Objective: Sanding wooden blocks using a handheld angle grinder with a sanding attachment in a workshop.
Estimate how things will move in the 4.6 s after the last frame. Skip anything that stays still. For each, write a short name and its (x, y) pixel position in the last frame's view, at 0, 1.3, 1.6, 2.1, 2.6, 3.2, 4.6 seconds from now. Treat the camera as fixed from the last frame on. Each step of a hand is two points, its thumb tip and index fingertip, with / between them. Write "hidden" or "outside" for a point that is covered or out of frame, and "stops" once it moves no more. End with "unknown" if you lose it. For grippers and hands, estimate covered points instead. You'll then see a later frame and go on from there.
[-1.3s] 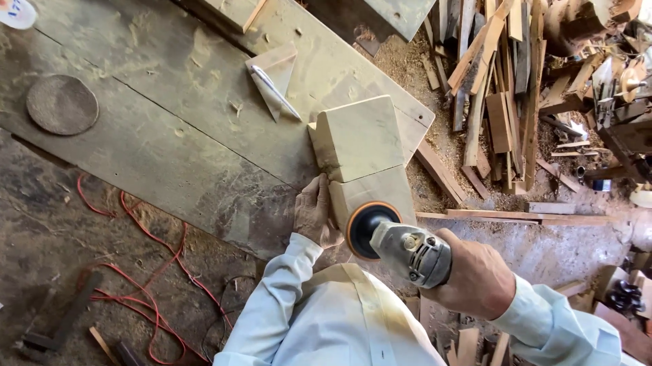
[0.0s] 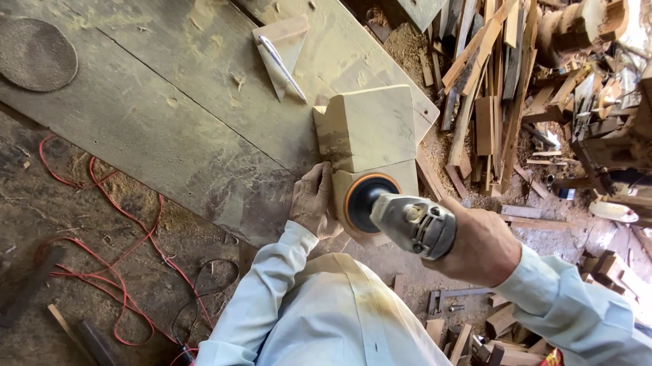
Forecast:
angle grinder with orange sanding disc: (410, 222) (412, 248) (413, 224) (412, 204) (411, 223) (421, 245) (401, 219)
right hand: (425, 253)/(433, 219) (432, 272)/(436, 237) (431, 256)/(432, 215) (425, 236)/(429, 200) (428, 255)/(431, 215) (437, 282)/(445, 244) (421, 256)/(427, 209)

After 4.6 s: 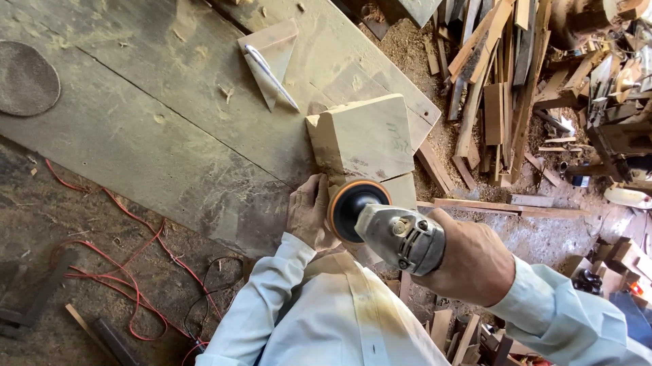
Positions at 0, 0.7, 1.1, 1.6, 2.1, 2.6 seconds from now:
angle grinder with orange sanding disc: (397, 234) (424, 236) (426, 232) (412, 267) (464, 215) (507, 310)
pale square wooden block: (373, 216) (373, 215) (371, 216) (371, 211) (370, 212) (335, 243)
left hand: (337, 221)/(323, 177) (337, 227)/(324, 177) (338, 224)/(327, 177) (330, 221)/(326, 177) (329, 225)/(326, 176) (332, 261)/(301, 227)
right hand: (417, 272)/(424, 223) (433, 272)/(437, 237) (433, 265)/(442, 231) (425, 301)/(432, 264) (447, 252)/(453, 224) (490, 315)/(488, 311)

